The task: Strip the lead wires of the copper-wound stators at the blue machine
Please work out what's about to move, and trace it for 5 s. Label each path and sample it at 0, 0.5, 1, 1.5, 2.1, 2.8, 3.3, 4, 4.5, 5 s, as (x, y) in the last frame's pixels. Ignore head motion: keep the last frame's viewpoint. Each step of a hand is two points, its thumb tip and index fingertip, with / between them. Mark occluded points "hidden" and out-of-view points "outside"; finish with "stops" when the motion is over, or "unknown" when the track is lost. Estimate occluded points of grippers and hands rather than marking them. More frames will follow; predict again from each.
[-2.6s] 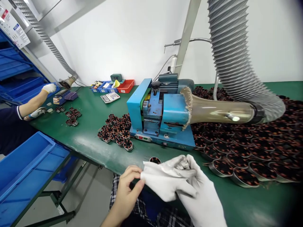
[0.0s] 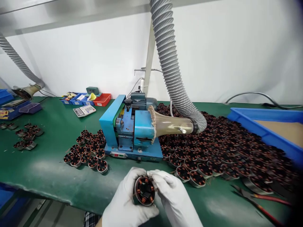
copper-wound stator: (144, 190) (148, 171) (144, 151) (144, 159) (146, 171) (150, 189) (143, 152) (147, 172) (141, 180) (144, 184)
left hand: (152, 211)/(150, 181) (151, 174)/(148, 158) (146, 156)/(144, 143) (148, 164)/(145, 150) (153, 176)/(147, 157) (148, 197)/(149, 174) (149, 157)/(143, 146) (154, 183)/(145, 157) (149, 197)/(140, 163) (153, 200)/(142, 167)
right hand: (153, 177)/(149, 180) (147, 170)/(148, 160) (145, 145)/(142, 145) (147, 153)/(143, 151) (150, 162)/(146, 161) (160, 159)/(159, 157) (145, 149)/(143, 146) (151, 168)/(148, 162) (151, 184)/(149, 183) (157, 178)/(154, 171)

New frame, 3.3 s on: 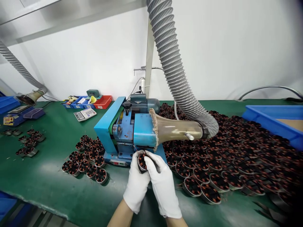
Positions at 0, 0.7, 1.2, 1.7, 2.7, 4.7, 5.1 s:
copper-wound stator: (143, 162) (148, 188) (139, 199) (144, 206) (144, 159) hidden hidden
copper-wound stator: (67, 166) (67, 166) (67, 166) (67, 166) (67, 166) (90, 203) (124, 196)
left hand: (150, 167)/(143, 154) (156, 200)/(146, 168) (150, 222)/(139, 175) (154, 226)/(142, 181) (151, 162)/(145, 151) (90, 214)/(96, 203) (100, 203)/(100, 181)
right hand: (145, 159)/(143, 154) (152, 184)/(149, 176) (152, 206)/(149, 204) (158, 201)/(155, 188) (148, 154)/(144, 152) (121, 217)/(119, 200) (126, 205)/(125, 206)

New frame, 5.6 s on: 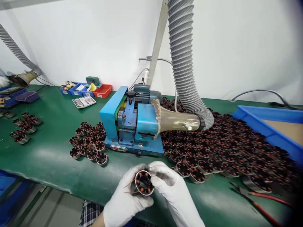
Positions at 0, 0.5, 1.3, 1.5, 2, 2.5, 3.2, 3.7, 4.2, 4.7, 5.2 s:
copper-wound stator: (144, 183) (153, 182) (150, 144) (148, 142) (147, 148) (149, 161) (151, 188) (148, 165) (148, 144) (154, 164) (150, 162)
left hand: (151, 201)/(144, 167) (156, 195)/(153, 173) (154, 146)/(150, 138) (155, 143)/(148, 136) (154, 150)/(146, 142) (156, 167)/(148, 146) (152, 204)/(145, 170) (145, 168)/(144, 151) (148, 150)/(144, 138) (150, 172)/(153, 156) (146, 166)/(150, 153)
right hand: (151, 176)/(151, 174) (188, 156)/(182, 157) (150, 140)/(146, 138) (150, 137)/(145, 136) (148, 144)/(144, 142) (149, 154)/(145, 150) (172, 167)/(164, 176) (149, 168)/(148, 154) (144, 143)/(145, 140) (151, 152)/(147, 154) (152, 155)/(150, 149)

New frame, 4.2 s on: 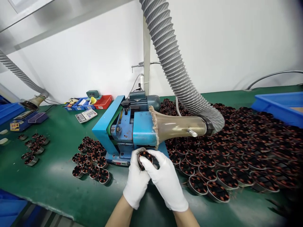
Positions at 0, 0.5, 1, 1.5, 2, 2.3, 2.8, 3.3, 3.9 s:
copper-wound stator: (144, 160) (149, 188) (147, 184) (145, 159) (147, 185) (152, 203) (149, 203) (145, 159) (131, 192)
left hand: (149, 166)/(143, 151) (152, 194)/(153, 174) (147, 187)/(149, 170) (149, 162)/(146, 151) (151, 186)/(147, 167) (158, 213)/(154, 186) (158, 210)/(147, 184) (155, 164)/(146, 153) (123, 201)/(136, 179)
right hand: (143, 158)/(144, 154) (149, 170)/(145, 172) (151, 173)/(149, 166) (148, 153)/(142, 152) (152, 173)/(146, 169) (167, 176)/(165, 187) (171, 168)/(168, 161) (149, 155)/(145, 153) (153, 198)/(147, 185)

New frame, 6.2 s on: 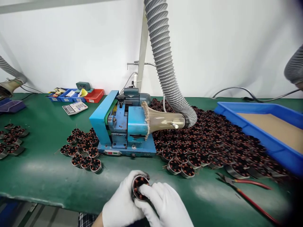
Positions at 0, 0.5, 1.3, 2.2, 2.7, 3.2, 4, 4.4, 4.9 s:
copper-wound stator: (141, 187) (143, 199) (136, 154) (136, 151) (137, 162) (140, 177) (138, 148) (137, 148) (137, 177)
left hand: (146, 206)/(145, 178) (151, 211)/(147, 190) (144, 155)/(138, 145) (144, 153)/(137, 144) unknown
right hand: (143, 199)/(141, 189) (154, 168)/(154, 177) (140, 147)/(136, 144) (141, 145)/(135, 144) unknown

